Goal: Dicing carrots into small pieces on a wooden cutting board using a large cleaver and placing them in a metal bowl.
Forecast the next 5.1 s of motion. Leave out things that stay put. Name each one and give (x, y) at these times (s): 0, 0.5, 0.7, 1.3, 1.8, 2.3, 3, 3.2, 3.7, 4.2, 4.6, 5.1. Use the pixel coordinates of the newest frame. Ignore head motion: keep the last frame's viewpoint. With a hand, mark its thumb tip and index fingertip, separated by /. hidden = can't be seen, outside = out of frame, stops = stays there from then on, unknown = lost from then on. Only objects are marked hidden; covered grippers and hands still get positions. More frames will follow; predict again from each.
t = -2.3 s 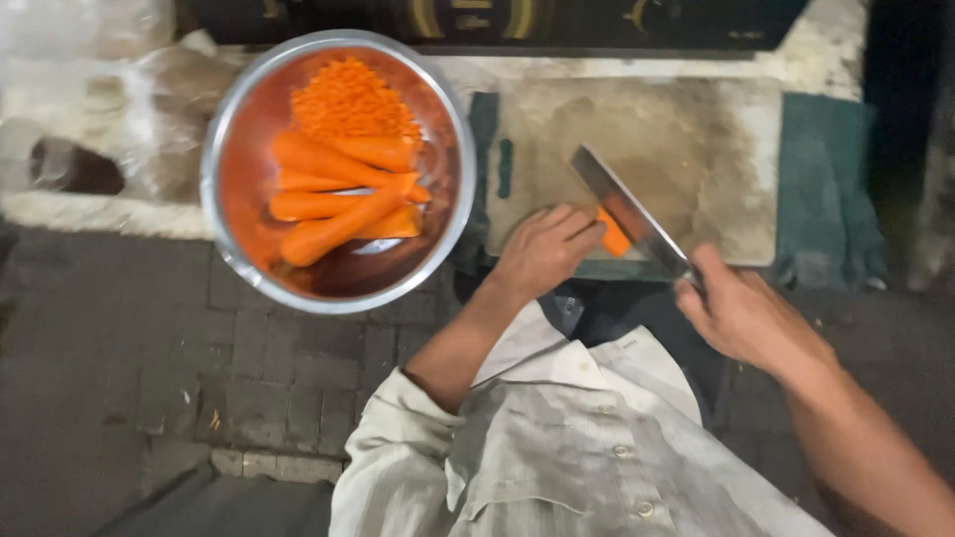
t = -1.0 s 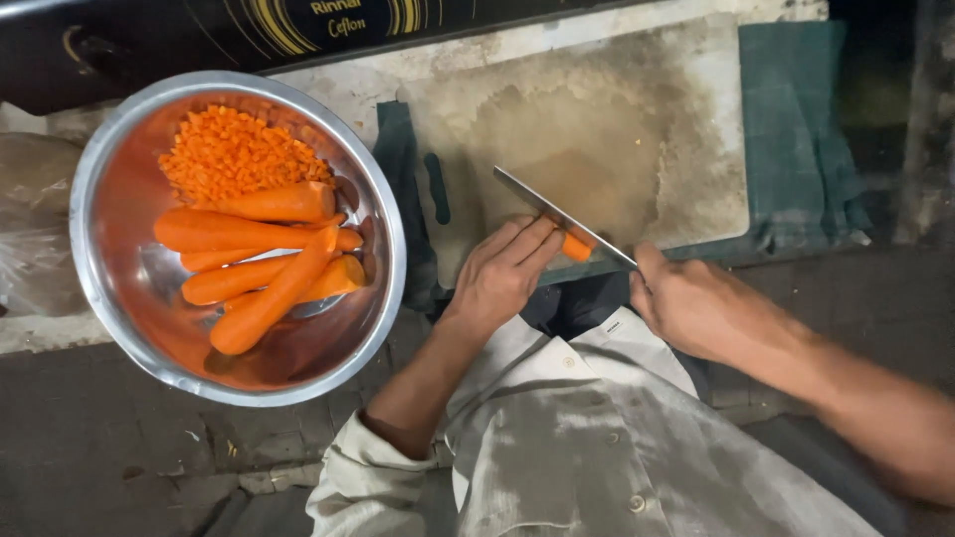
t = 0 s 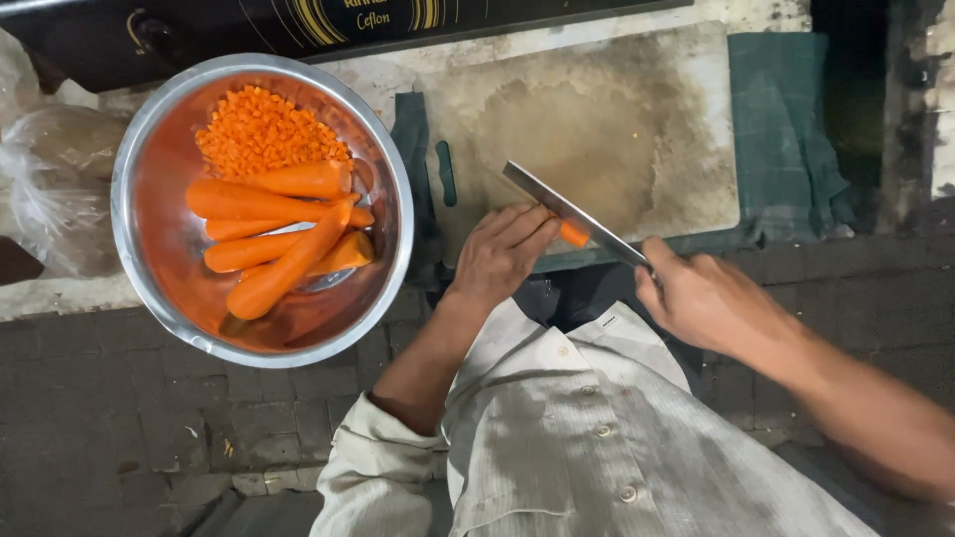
large steel cleaver: (582, 219) (552, 200) (540, 191) (565, 212) (539, 198) (538, 186) (546, 201) (527, 192) (616, 117) (666, 176) (650, 176) (614, 211)
bunch of cut carrot strips: (571, 231) (564, 215) (563, 220) (564, 232) (546, 196) (553, 225) (550, 197) (547, 194) (567, 224) (576, 222) (569, 203) (556, 213)
left hand: (554, 228)/(561, 223) (547, 224)/(559, 212) (543, 224)/(554, 217) (549, 227)/(553, 222) (543, 216)/(550, 216) (539, 226)/(544, 224) (540, 216)/(544, 217) (538, 218)/(543, 218) (556, 243)/(545, 196) (579, 242)/(582, 199) (582, 224)/(558, 191) (565, 232)/(524, 187)
right hand: (642, 276)/(656, 281) (612, 255)/(625, 251) (603, 244)/(615, 242) (633, 263)/(642, 267) (598, 253)/(618, 255) (598, 244)/(613, 241) (609, 255)/(626, 254) (590, 239)/(607, 239) (668, 206)/(681, 218) (694, 259)/(697, 265) (681, 260)/(696, 256) (661, 292)/(671, 284)

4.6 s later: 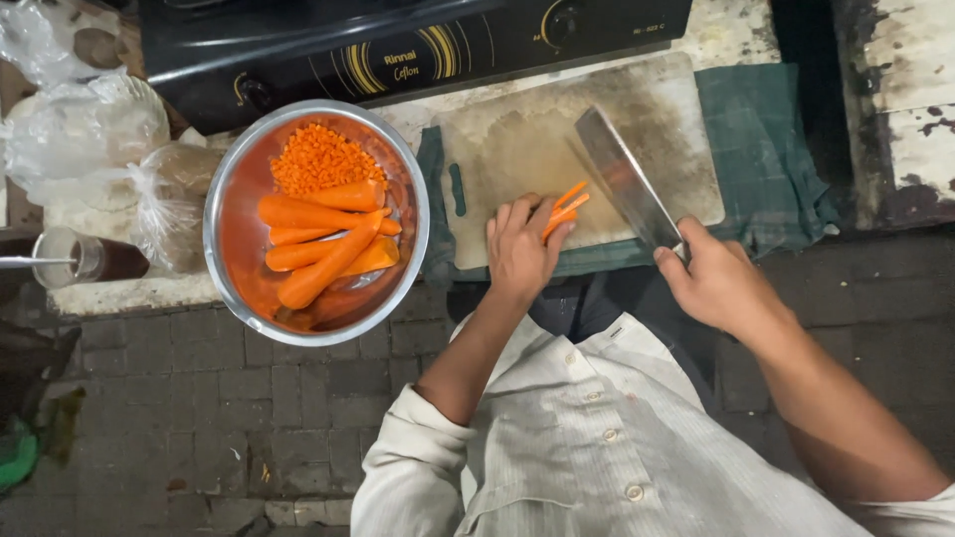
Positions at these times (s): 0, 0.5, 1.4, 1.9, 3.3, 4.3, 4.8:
large steel cleaver: (631, 183) (593, 207) (592, 198) (584, 210) (586, 215) (537, 173) (515, 154)
bunch of cut carrot strips: (564, 210) (550, 216) (546, 209) (538, 214) (544, 217) (534, 208) (535, 211)
left hand: (575, 228)/(555, 202) (560, 234)/(522, 194) (559, 225)/(546, 208) (539, 235)/(520, 210) (547, 237)/(542, 228) (536, 226)/(532, 224) (537, 231)/(535, 229)
right hand: (663, 255)/(680, 253) (636, 273)/(649, 270) (634, 269)/(644, 262) (629, 275)/(638, 269) (643, 277)/(647, 271) (584, 225)/(603, 226) (565, 201)/(580, 200)

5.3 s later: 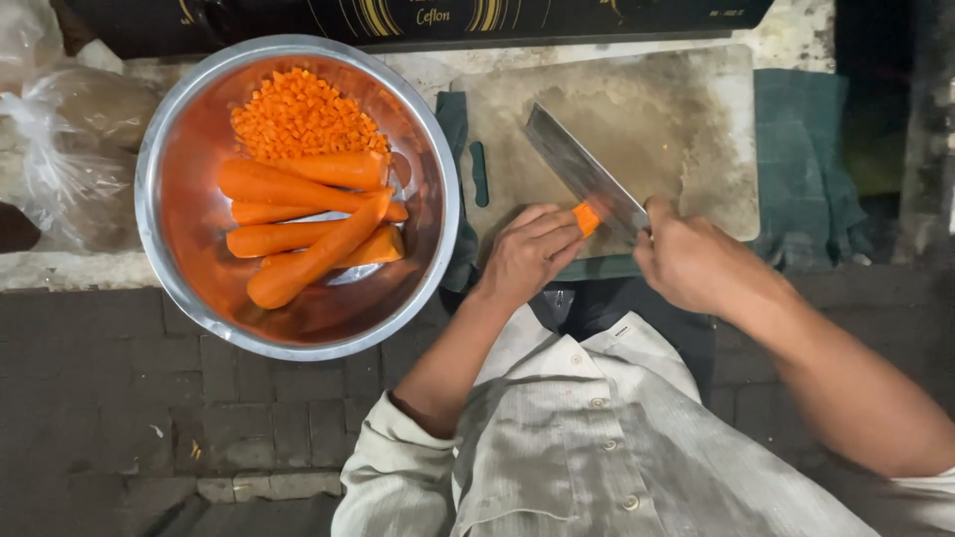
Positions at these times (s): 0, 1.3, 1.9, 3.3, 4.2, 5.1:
large steel cleaver: (588, 175) (576, 170) (583, 177) (566, 168) (572, 179) (562, 179)
right hand: (644, 241)/(655, 234) (626, 240)/(635, 233) (636, 238)/(649, 234) (614, 236)/(628, 234) (620, 245)/(638, 246) (612, 250)/(630, 244)

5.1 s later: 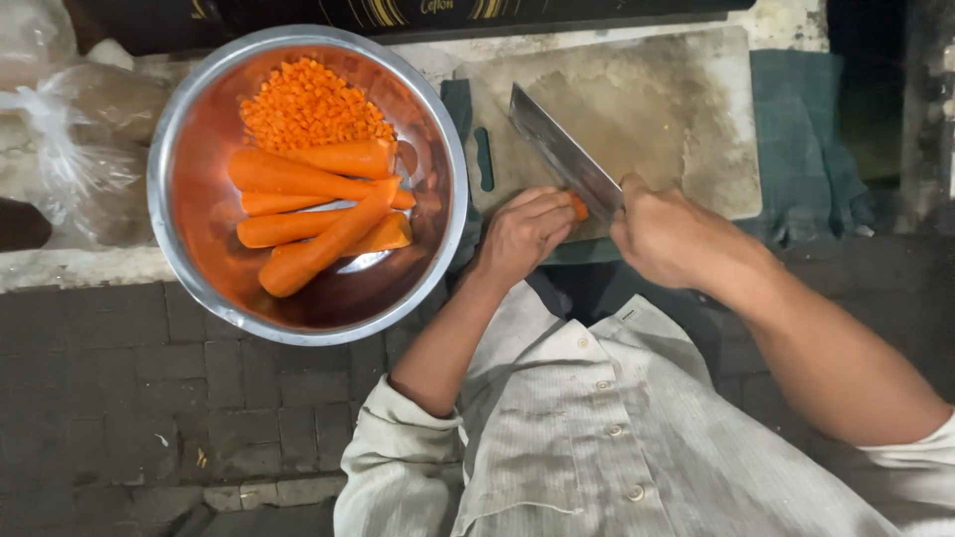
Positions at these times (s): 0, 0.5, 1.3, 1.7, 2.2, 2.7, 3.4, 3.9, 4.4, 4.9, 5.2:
large steel cleaver: (567, 155) (562, 154) (570, 166) (560, 157) (550, 146) (554, 156) (548, 155) (551, 162) (557, 148) (603, 168) (572, 202)
bunch of cut carrot strips: (577, 207) (576, 205) (579, 213) (581, 200) (580, 219) (571, 206) (575, 221) (593, 179) (597, 194) (601, 212) (635, 199)
left hand: (580, 214)/(578, 217) (583, 216)/(580, 215) (579, 217)/(580, 215) (580, 212)/(579, 208) (578, 225)/(578, 219) (576, 219)/(575, 218) (568, 223)/(571, 219) (568, 218)/(570, 217) (575, 218)/(575, 216) (582, 224)/(574, 203) (701, 292)/(721, 219)
right hand: (619, 222)/(635, 218) (607, 225)/(622, 226) (621, 232)/(638, 230) (608, 226)/(621, 225) (601, 197)/(618, 196) (605, 221)/(617, 222) (601, 208)/(612, 199) (601, 224)/(615, 217) (602, 212)/(613, 208) (683, 246)/(692, 220) (672, 268)/(690, 257)

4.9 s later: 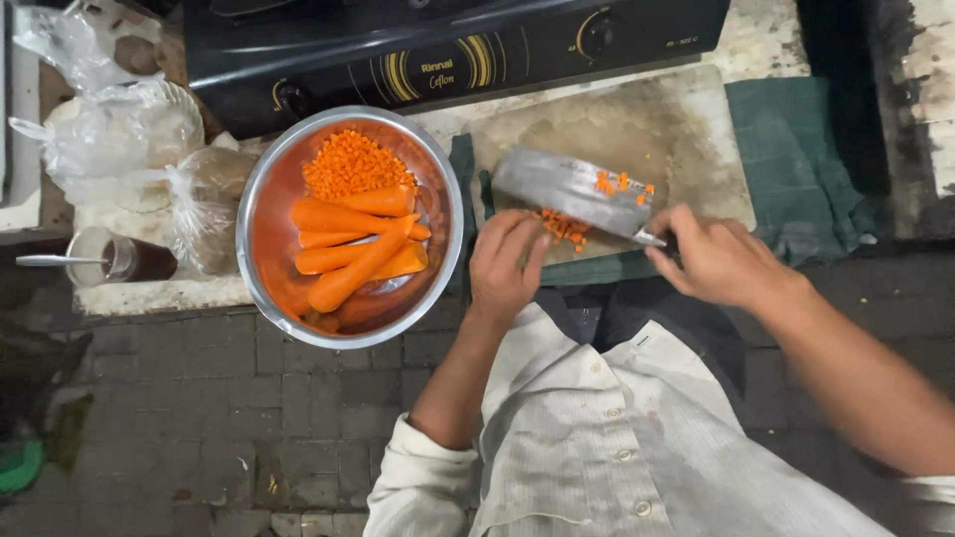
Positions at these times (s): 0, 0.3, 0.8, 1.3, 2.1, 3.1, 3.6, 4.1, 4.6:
large steel cleaver: (579, 194) (558, 226) (634, 258) (752, 218) (593, 214) (517, 209) (669, 115) (672, 114) (677, 115)
bunch of cut carrot strips: (566, 227) (600, 216) (573, 202) (584, 222) hidden hidden hidden hidden hidden
large thick carrot: (337, 219) (337, 219) (337, 219) (337, 219) (337, 219) (337, 219) (337, 219) (339, 222) (266, 225)
left hand: (549, 238)/(542, 220) (672, 297)/(679, 228) (632, 279)/(626, 212) (607, 259)/(573, 174) (626, 210)/(582, 167) (253, 165)/(309, 130) (295, 92)/(302, 159) (321, 232)/(333, 200) (277, 252)/(230, 247)
right hand: (659, 258)/(666, 234) (660, 283)/(673, 270) (689, 308)/(692, 283) (802, 308)/(828, 297) (598, 281)/(593, 275) (580, 269)/(582, 262) (698, 203)/(716, 191) (698, 199)/(713, 183) (699, 196)/(711, 182)

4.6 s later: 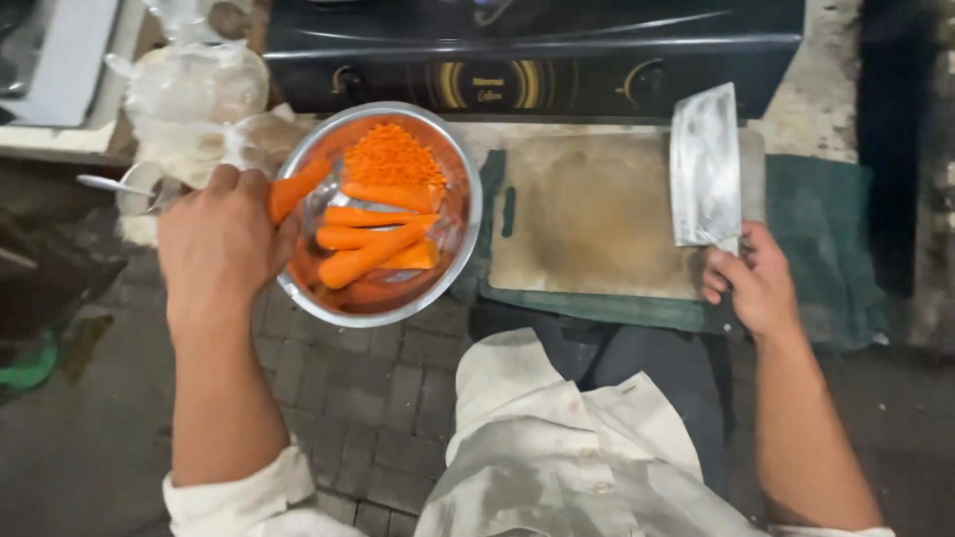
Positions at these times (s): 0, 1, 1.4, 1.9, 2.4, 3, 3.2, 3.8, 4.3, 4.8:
large steel cleaver: (706, 170) (642, 218) (651, 207) (627, 211) (604, 183) (602, 186) (600, 177) (754, 173) (723, 178) (596, 169)
large thick carrot: (293, 189) (612, 208) (623, 203) (616, 197) (617, 192) (620, 201) (589, 223) (384, 198) (373, 207) (365, 214)
tapered carrot half: hidden hidden hidden hidden hidden hidden (717, 179) (788, 225) (773, 226) (620, 249)
left hand: (296, 216)/(254, 201) (585, 220)/(577, 211) (580, 203)/(571, 222) (596, 217)/(589, 198) (593, 212)/(589, 195) (597, 222)/(591, 207) (600, 225)/(591, 210) (401, 202)/(377, 178) (364, 224)/(372, 199) (577, 251)/(585, 231)
right hand: (712, 254)/(727, 242) (676, 301)/(685, 287) (684, 285)/(694, 271) (662, 280)/(679, 289) (647, 248)/(649, 232) (642, 238)/(645, 237) (631, 232)/(638, 231) (779, 251)/(784, 263) (763, 245)/(758, 237) (645, 230)/(638, 230)

